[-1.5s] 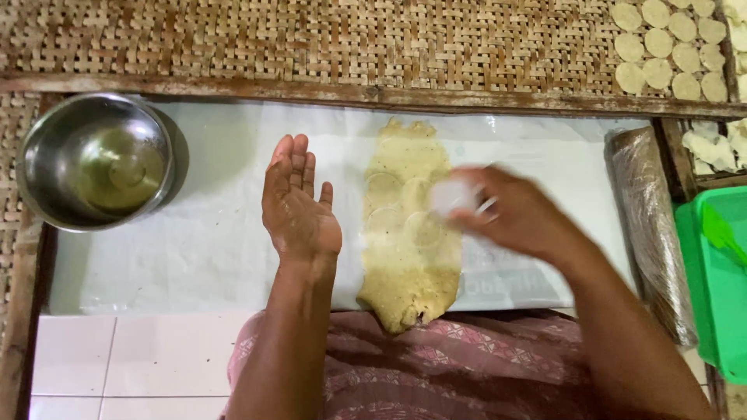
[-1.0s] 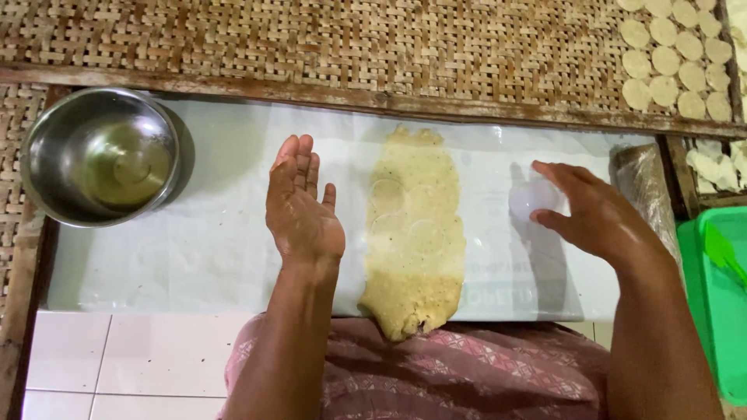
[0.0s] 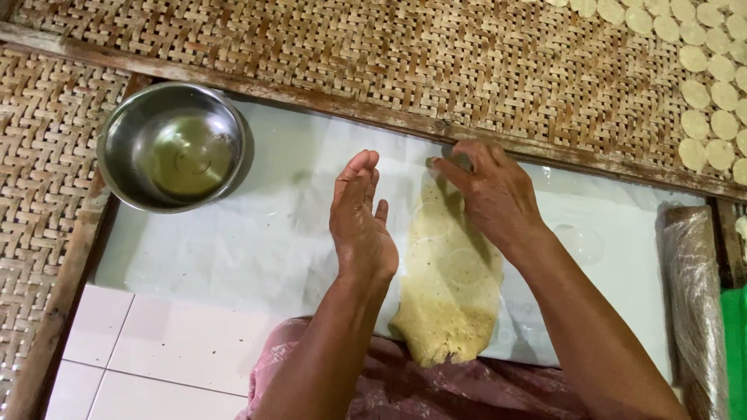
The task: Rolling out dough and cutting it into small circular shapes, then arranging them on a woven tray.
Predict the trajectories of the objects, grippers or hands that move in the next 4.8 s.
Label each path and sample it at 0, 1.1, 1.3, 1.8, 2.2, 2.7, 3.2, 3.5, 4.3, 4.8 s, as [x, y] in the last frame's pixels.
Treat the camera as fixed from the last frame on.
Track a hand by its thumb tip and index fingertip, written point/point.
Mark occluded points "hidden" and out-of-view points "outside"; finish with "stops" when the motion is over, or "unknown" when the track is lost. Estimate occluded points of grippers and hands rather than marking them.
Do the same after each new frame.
strip of scrap dough: [444, 169] [458, 165] [477, 169] [527, 176] [538, 219] [505, 223] [502, 227] [500, 224] [501, 235] [491, 258]
left hand: [363, 172]/[365, 151] [368, 175]/[370, 153] [367, 173]/[368, 152] [368, 175]/[376, 160] [369, 177]/[377, 154] [369, 173]/[372, 149] [369, 172]/[371, 150] [370, 173]/[372, 151] [367, 171]/[370, 150] [368, 174]/[375, 153]
right hand: [458, 175]/[439, 162] [461, 164]/[468, 160] [491, 166]/[491, 158] [565, 177]/[568, 170] [570, 213]/[566, 207] [516, 214]/[510, 194] [518, 229]/[514, 227] [507, 227]/[511, 211] [523, 239]/[531, 234] [503, 269]/[491, 232]

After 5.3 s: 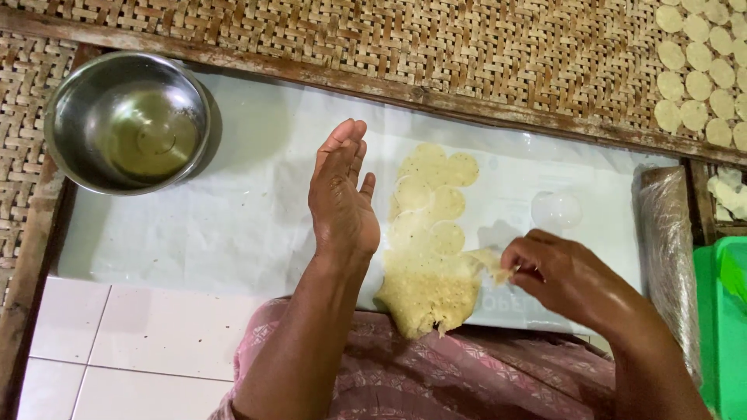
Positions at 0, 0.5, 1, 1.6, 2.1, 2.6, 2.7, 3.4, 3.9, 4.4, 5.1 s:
strip of scrap dough: [489, 264] [453, 314] [447, 302] stops
left hand: [346, 146]/[353, 123] [340, 155]/[342, 124] [389, 171]/[408, 146] [384, 183]/[414, 152] [414, 181]/[410, 177] [411, 184]/[418, 159] [410, 183]/[416, 161] [390, 210]/[396, 198] [383, 214]/[389, 175] [394, 233]/[391, 224] [402, 304]/[406, 298]
right hand: [511, 279]/[512, 272] [461, 304]/[461, 305] [494, 299]/[469, 277] [493, 305]/[475, 282] [488, 298]/[474, 277] [488, 298]/[473, 271] [490, 299]/[475, 272] [484, 295]/[467, 266] [488, 293]/[472, 262] [508, 302]/[487, 273] [508, 300]/[486, 272]

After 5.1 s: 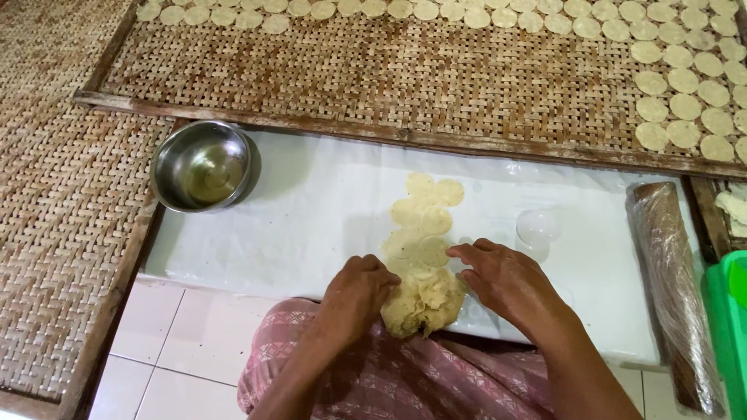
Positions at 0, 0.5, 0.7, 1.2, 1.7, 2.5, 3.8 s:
left hand: [389, 289]/[394, 287] [398, 291]/[392, 287] [395, 272]/[397, 270] [356, 182]/[369, 166] [358, 179]/[370, 164] [366, 183]/[375, 169] [367, 184]/[375, 172]
right hand: [470, 277]/[453, 256] [469, 276]/[453, 255] [466, 266]/[452, 249] [430, 209]/[406, 197] [430, 210]/[406, 199] [428, 212]/[404, 197] [442, 219]/[440, 213]

